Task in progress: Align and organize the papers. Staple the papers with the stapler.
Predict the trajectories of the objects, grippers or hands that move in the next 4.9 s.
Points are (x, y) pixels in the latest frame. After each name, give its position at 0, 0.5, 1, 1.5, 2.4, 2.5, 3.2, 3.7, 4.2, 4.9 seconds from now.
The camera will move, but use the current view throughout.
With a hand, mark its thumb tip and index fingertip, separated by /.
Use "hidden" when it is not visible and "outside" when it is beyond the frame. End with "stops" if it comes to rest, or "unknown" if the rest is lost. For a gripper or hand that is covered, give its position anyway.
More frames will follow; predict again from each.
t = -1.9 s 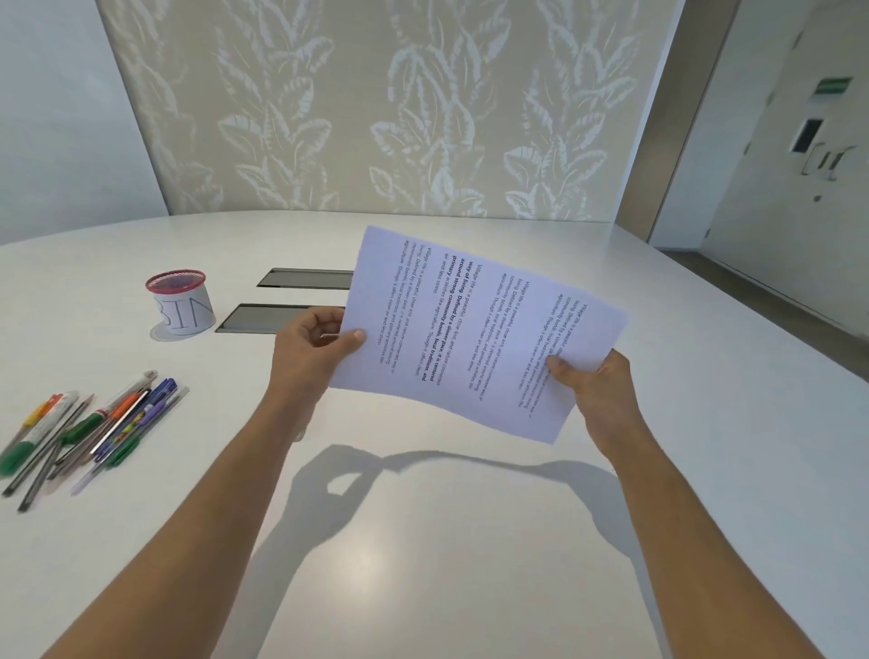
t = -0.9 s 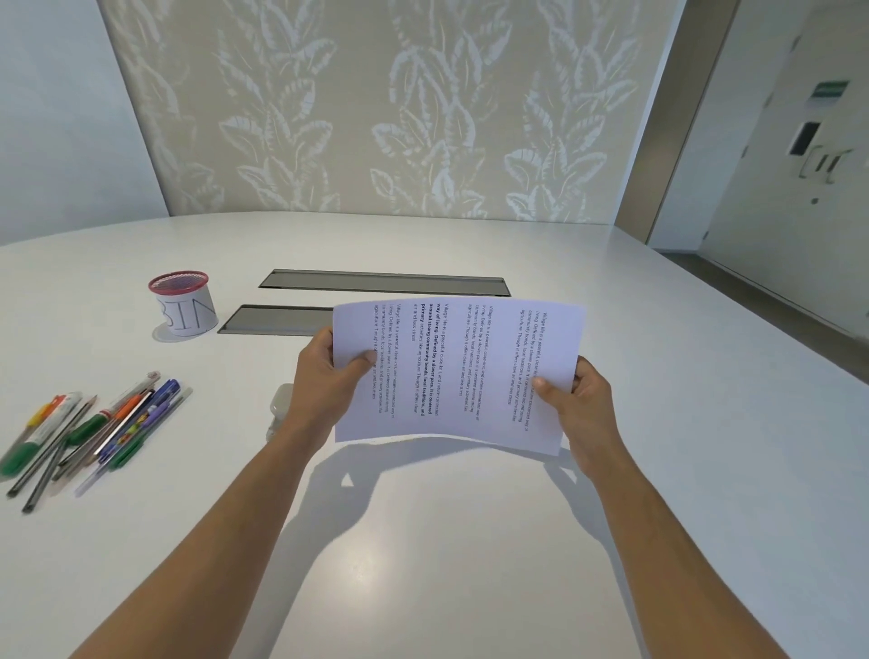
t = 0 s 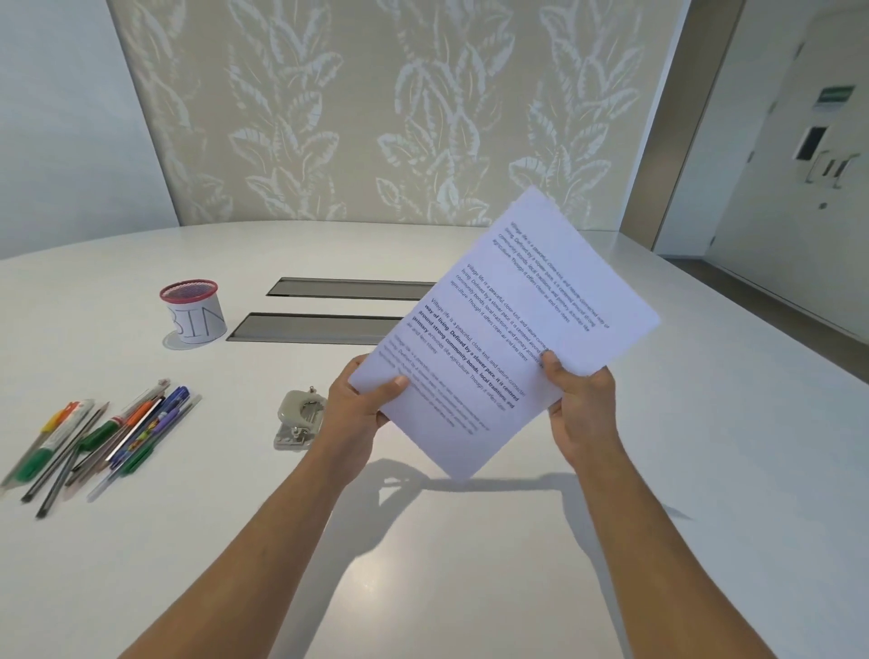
stack of printed papers: (500, 333) (470, 322) (457, 336) (460, 332) (429, 398) (429, 405) (408, 436) stops
grey metal stapler (hole punch): (299, 419) (299, 419) (299, 419) (299, 419) (299, 419) (299, 419) (309, 419) (320, 418) (323, 418) (332, 419)
left hand: (408, 381)/(396, 359) (410, 326)/(405, 307) (399, 350)/(395, 323) (398, 359)/(396, 340) (341, 372)/(335, 357) (312, 375)/(309, 364) (314, 406)/(306, 397) (326, 407)/(322, 399) (328, 405)/(319, 400) (334, 402)/(322, 397)
right hand: (540, 356)/(552, 331) (512, 312)/(519, 289) (493, 340)/(501, 327) (490, 361)/(495, 351) (468, 397)/(465, 377) (464, 406)/(463, 388) (445, 434)/(444, 416) (444, 431)/(444, 415) (443, 431)/(443, 415) (441, 427)/(439, 411)

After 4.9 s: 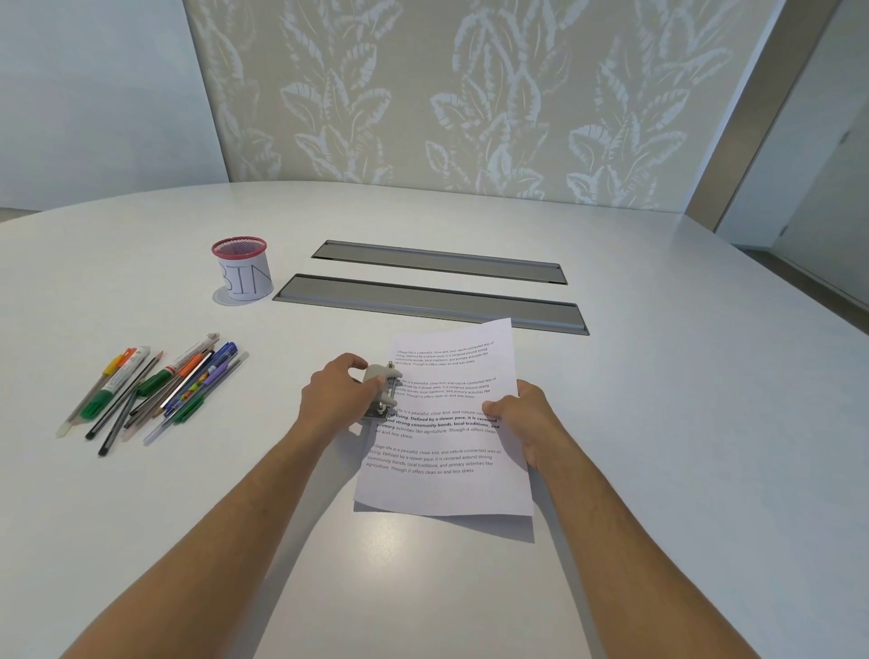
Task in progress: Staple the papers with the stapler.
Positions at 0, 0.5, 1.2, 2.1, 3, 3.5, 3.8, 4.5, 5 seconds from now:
stack of printed papers: (447, 414) (445, 415) (444, 416) (444, 417) (440, 414) (462, 403) (492, 370) (542, 321) (545, 325)
left hand: (378, 372)/(366, 366) (382, 341)/(357, 368) (379, 352)/(372, 334) (371, 359)/(371, 342) (378, 354)/(376, 355) (389, 326)/(380, 340) (433, 302)/(421, 298) (489, 336)/(470, 299) (486, 340)/(479, 316)
right hand: (485, 408)/(484, 392) (490, 393)/(484, 392) (493, 390)/(482, 386) (495, 396)/(483, 392) (494, 395)/(483, 388) (516, 385)/(502, 376) (551, 352)/(537, 339) (581, 356)/(602, 329) (580, 369)/(593, 340)

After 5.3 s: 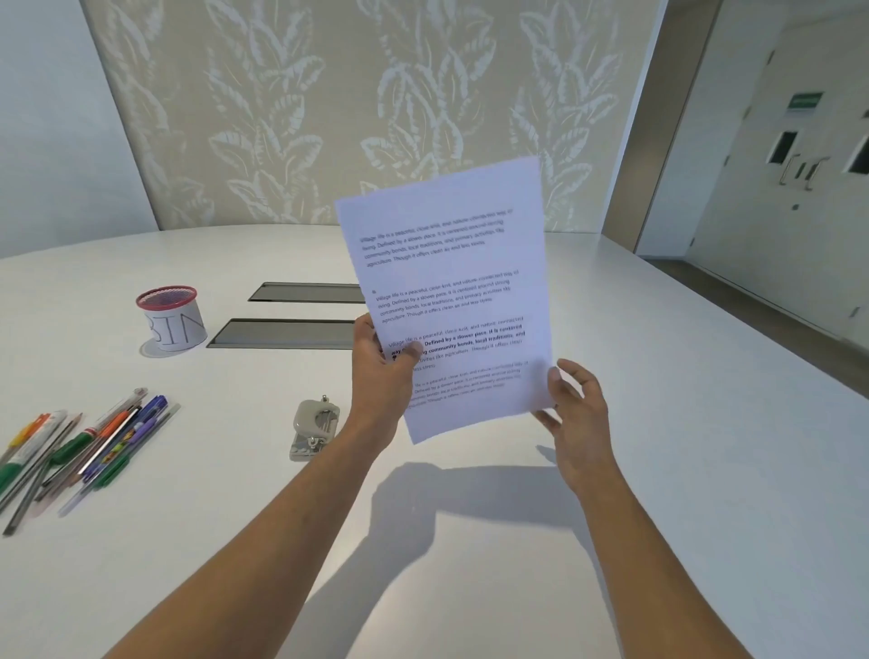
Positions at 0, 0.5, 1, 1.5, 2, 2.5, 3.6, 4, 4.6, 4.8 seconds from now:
stack of printed papers: (456, 299) (491, 320) (525, 344) (487, 399) (482, 391) (480, 385) (492, 367) (487, 403) (506, 429) (503, 424)
left hand: (416, 346)/(398, 321) (460, 371)/(436, 348) (399, 355)/(386, 333) (393, 375)/(389, 351) (395, 375)/(383, 348) (392, 376)/(380, 354) (436, 382)/(434, 372) (427, 387)/(431, 377) (449, 420)/(435, 406) (447, 424)/(435, 409)
right hand: (544, 371)/(553, 365) (540, 393)/(553, 363) (592, 380)/(598, 354) (563, 392)/(566, 373) (557, 396)/(561, 376) (554, 398)/(557, 380) (548, 408)/(563, 387) (581, 419)/(584, 405) (583, 448)/(582, 435) (580, 443)/(579, 429)

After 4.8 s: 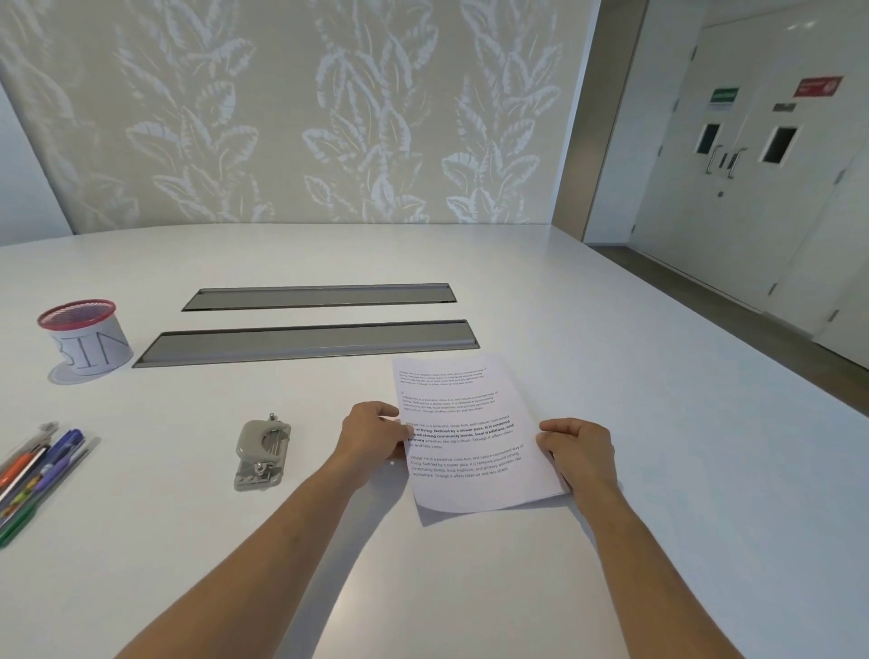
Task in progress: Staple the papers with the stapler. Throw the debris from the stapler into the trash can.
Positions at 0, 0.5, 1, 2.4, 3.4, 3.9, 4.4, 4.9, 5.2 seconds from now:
grey metal stapler (hole punch): (261, 454) (261, 454) (261, 454) (243, 453) (179, 448) (166, 457) (160, 450) stops
left hand: (408, 432)/(394, 418) (405, 421)/(396, 410) (401, 420)/(394, 408) (252, 423)/(238, 416) (198, 421)/(187, 417) (201, 416)/(179, 412) (276, 421)/(275, 421) (264, 426)/(272, 428) (268, 428)/(274, 430)
right hand: (543, 441)/(541, 427) (548, 434)/(534, 422) (544, 432)/(534, 422) (335, 434)/(337, 425) (322, 451)/(331, 466) (323, 451)/(331, 461) (324, 450)/(330, 454) (324, 449)/(330, 453) (323, 442)/(324, 432)

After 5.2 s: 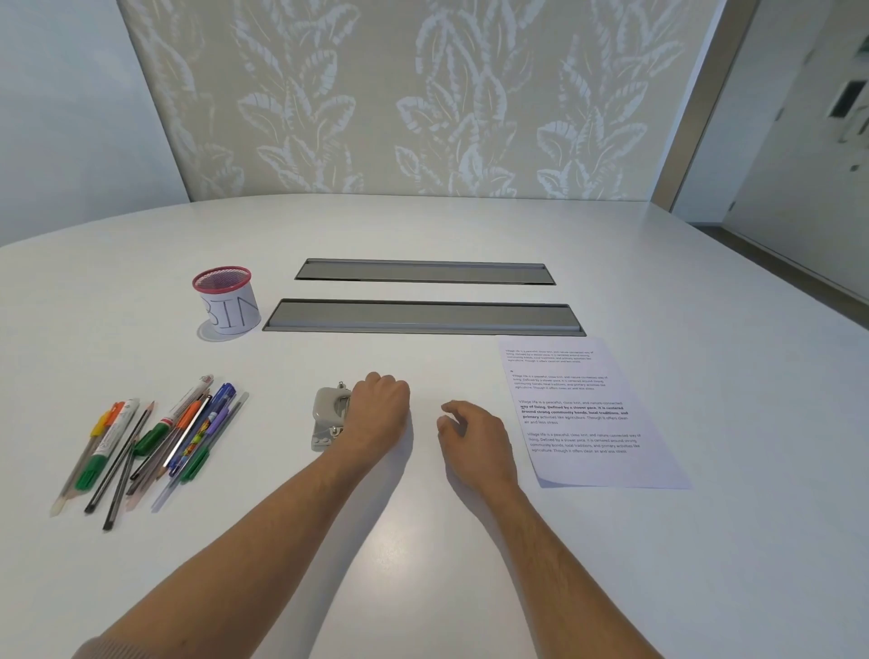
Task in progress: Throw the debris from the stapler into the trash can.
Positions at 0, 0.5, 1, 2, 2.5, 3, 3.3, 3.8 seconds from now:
left hand: (392, 400)/(395, 401) (446, 388)/(448, 393) (465, 410)/(473, 411) (392, 443)/(402, 448) (394, 436)/(401, 442) (400, 446)/(398, 445) (439, 428)/(436, 432) (463, 414)/(463, 414)
right hand: (445, 418)/(443, 409) (484, 372)/(445, 379) (506, 386)/(441, 378) (499, 381)/(442, 382) stops

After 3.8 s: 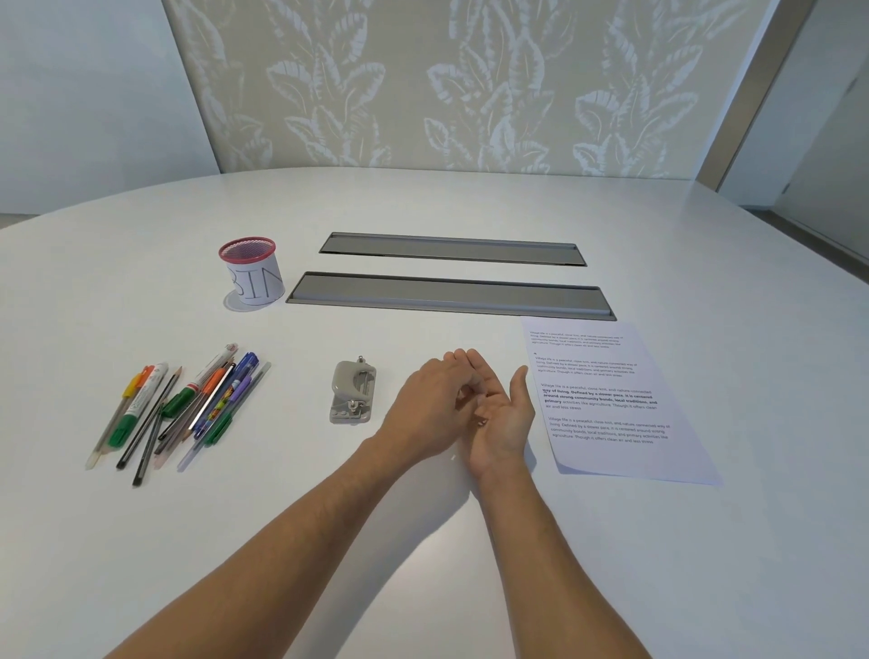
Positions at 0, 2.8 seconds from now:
left hand: (482, 395)/(482, 394) (317, 319)/(321, 302)
right hand: (515, 364)/(461, 357) (252, 168)/(242, 178)

